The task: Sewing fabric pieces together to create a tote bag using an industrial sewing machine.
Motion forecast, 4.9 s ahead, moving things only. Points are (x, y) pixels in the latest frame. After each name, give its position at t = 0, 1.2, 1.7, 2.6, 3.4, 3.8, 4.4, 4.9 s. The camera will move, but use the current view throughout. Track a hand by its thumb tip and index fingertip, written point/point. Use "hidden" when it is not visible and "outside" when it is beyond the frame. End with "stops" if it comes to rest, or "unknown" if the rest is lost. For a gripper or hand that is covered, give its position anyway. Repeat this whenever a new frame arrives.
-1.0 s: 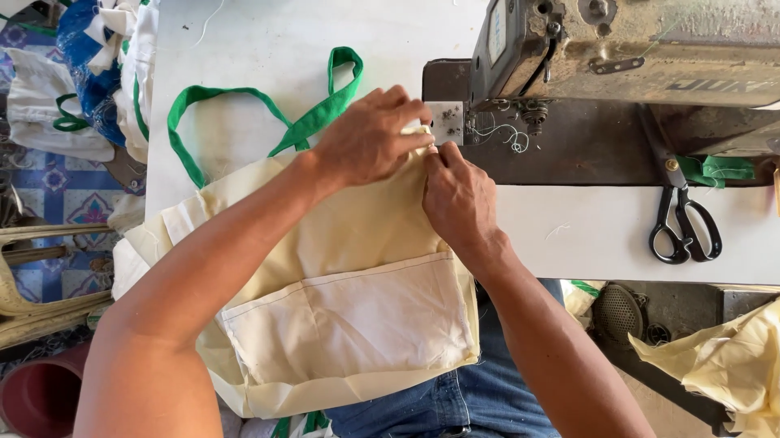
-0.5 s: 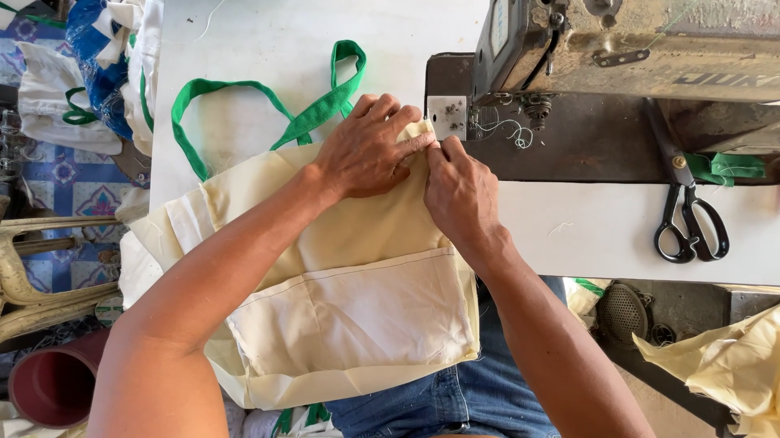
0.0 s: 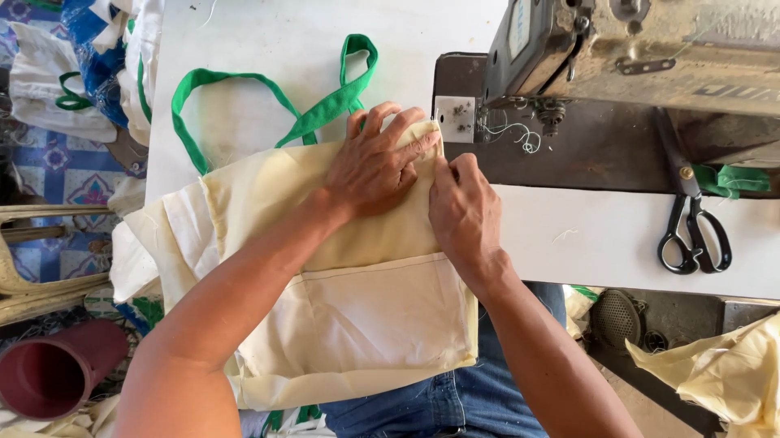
cream tote bag with green handles: (322, 262) (329, 256) (332, 253) (334, 238) (332, 234) (337, 230) stops
left hand: (408, 161)/(436, 139) (453, 200)/(481, 149) (450, 201)/(476, 153) (459, 176)/(478, 138) (459, 179)/(480, 135) (461, 170)/(481, 134) (463, 166)/(481, 133) (461, 170)/(483, 142)
right hand: (441, 176)/(438, 167) (476, 188)/(476, 176) (472, 189)/(481, 182) (483, 173)/(487, 165) (479, 152)/(492, 102) (542, 184)/(566, 126) (748, 199)/(768, 173) (753, 197)/outside

